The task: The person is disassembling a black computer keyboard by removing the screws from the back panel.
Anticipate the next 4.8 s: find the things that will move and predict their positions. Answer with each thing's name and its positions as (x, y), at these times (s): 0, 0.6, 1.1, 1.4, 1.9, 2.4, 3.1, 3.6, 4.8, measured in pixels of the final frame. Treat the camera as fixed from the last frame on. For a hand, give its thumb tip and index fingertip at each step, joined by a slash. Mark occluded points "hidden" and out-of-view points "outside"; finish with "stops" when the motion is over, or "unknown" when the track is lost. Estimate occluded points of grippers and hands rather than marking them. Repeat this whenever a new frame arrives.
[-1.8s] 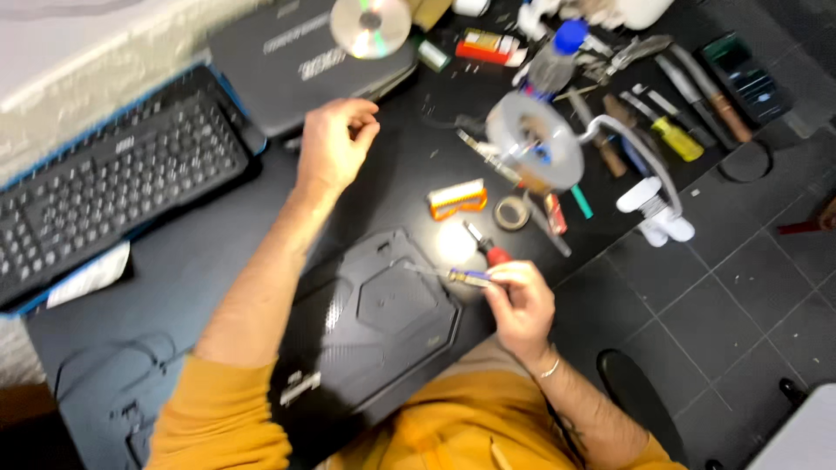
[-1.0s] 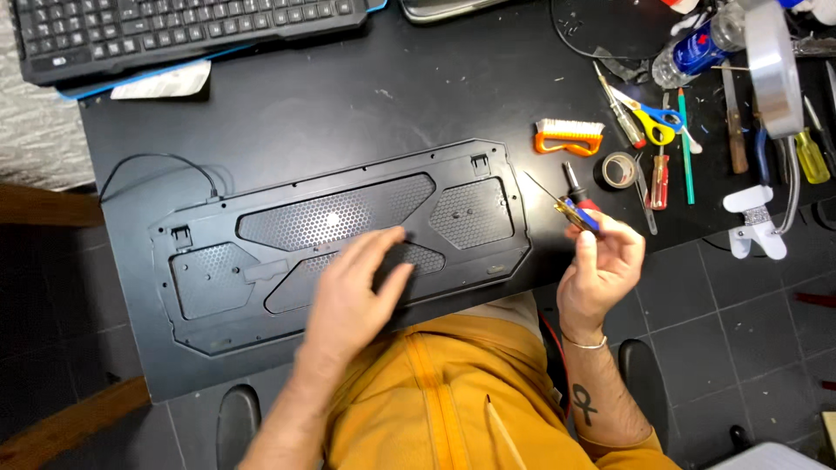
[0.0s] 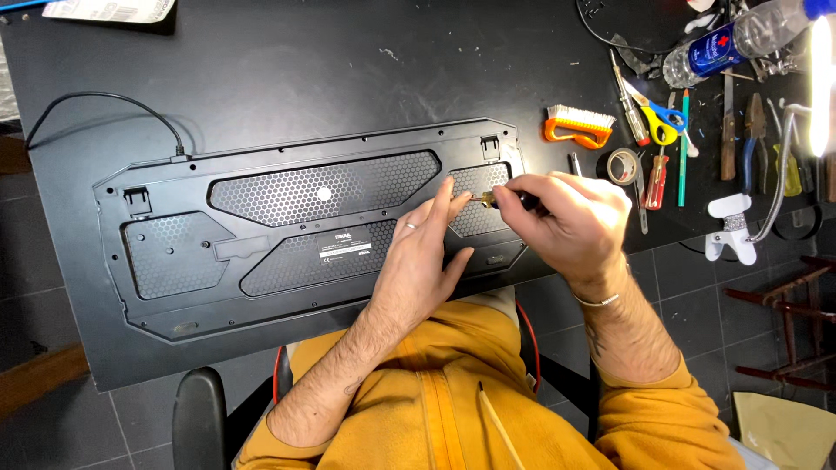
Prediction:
small blue-handled screwdriver: (496, 198) (493, 196) (495, 195) (498, 189) (490, 190) (484, 193) (476, 197) (469, 200) hidden
left hand: (467, 250)/(450, 179) (466, 250)/(445, 176) (468, 252)/(447, 182) (495, 440)/(508, 416) outside/(545, 464) (459, 278)/(474, 249) stops
right hand: (506, 178)/(513, 190) (501, 175)/(508, 185) (502, 178)/(509, 175) (484, 192)/(531, 189) (483, 204)/(530, 201) (481, 203)/(529, 202) (469, 215)/(521, 213) (507, 204)/(510, 212) (518, 206)/(514, 225)

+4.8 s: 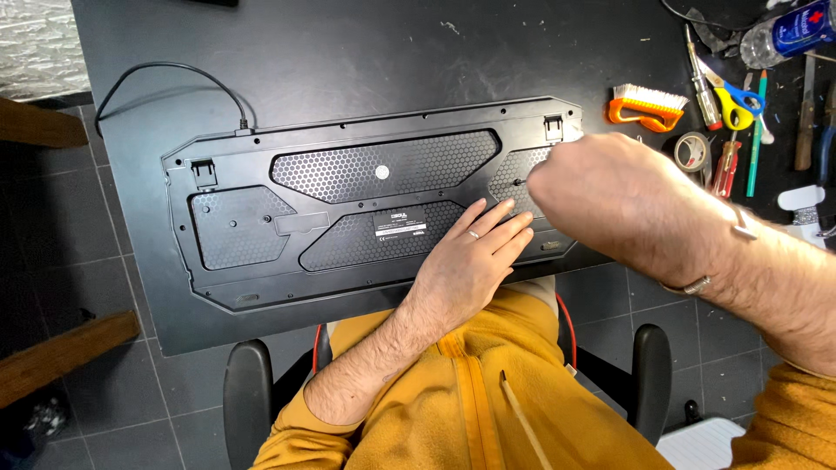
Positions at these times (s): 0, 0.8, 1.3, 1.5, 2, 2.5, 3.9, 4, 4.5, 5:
small blue-handled screwdriver: hidden hidden hidden hidden hidden hidden (537, 180) (548, 177) (599, 191) (595, 193)
left hand: (508, 265)/(528, 234) (505, 267)/(527, 233) (506, 267)/(528, 234) (505, 267)/(527, 233) (506, 267)/(528, 233) (507, 267)/(527, 234) (507, 268)/(529, 233) (509, 270)/(528, 233) (498, 219)/(507, 180) (512, 131)/(526, 120)
right hand: (588, 191)/(582, 211) (551, 195)/(553, 196) (562, 191)/(570, 204) (570, 188)/(553, 189) (581, 183)/(572, 188) (584, 188)/(571, 194) (591, 195)/(572, 192) (598, 198)/(577, 187) (610, 200)/(610, 202) (600, 203)/(603, 205)

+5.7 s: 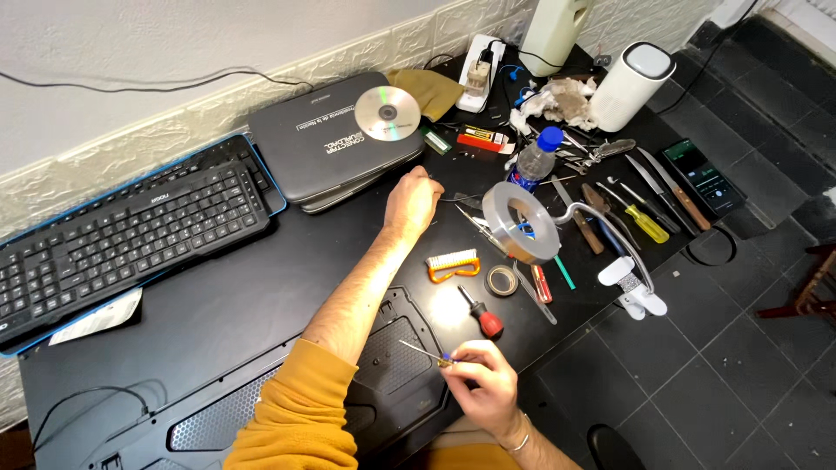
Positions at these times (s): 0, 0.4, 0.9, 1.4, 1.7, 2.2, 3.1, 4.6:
small blue-handled screwdriver: (443, 359) (446, 357) (462, 358) (416, 380) (346, 413) (321, 407) (317, 392) hidden
left hand: (435, 193)/(443, 198) (400, 205)/(412, 193) (277, 440)/(277, 394) (280, 469)/(262, 448) (318, 445)/(282, 402) (309, 446)/(269, 394) (319, 436)/(280, 390) (347, 434)/(288, 389)
right hand: (444, 367)/(448, 370) (446, 365)/(451, 365) (448, 351)/(458, 352) (414, 382)/(411, 370) (344, 413)/(337, 400) (325, 412)/(327, 394) (322, 398)/(326, 386) (325, 408)/(319, 412)

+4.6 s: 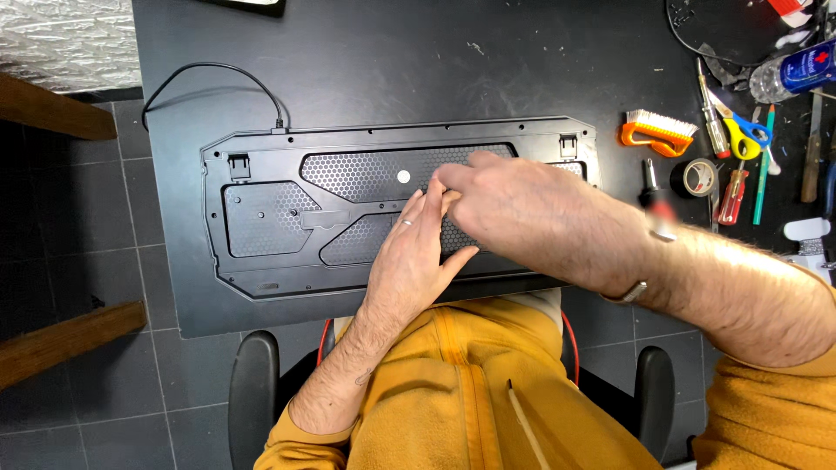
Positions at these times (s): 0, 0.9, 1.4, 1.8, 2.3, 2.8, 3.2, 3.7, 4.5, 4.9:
small blue-handled screwdriver: hidden hidden hidden hidden hidden hidden hidden (443, 200) (464, 185) (464, 178)
left hand: (475, 247)/(440, 174) (475, 246)/(443, 174) (476, 247)/(440, 173) (476, 247)/(440, 173) (474, 246)/(442, 173) (461, 207)/(456, 148) (472, 198)/(461, 158) (462, 204)/(485, 160) (489, 202)/(466, 188) (484, 202)/(457, 174)
right hand: (496, 212)/(482, 213) (499, 207)/(494, 212) (503, 207)/(485, 208) (503, 202)/(486, 201) (502, 196)/(486, 199) (500, 197)/(469, 187) (464, 212)/(471, 182) (502, 218)/(475, 210) (495, 198)/(492, 181) (505, 188)/(487, 179)

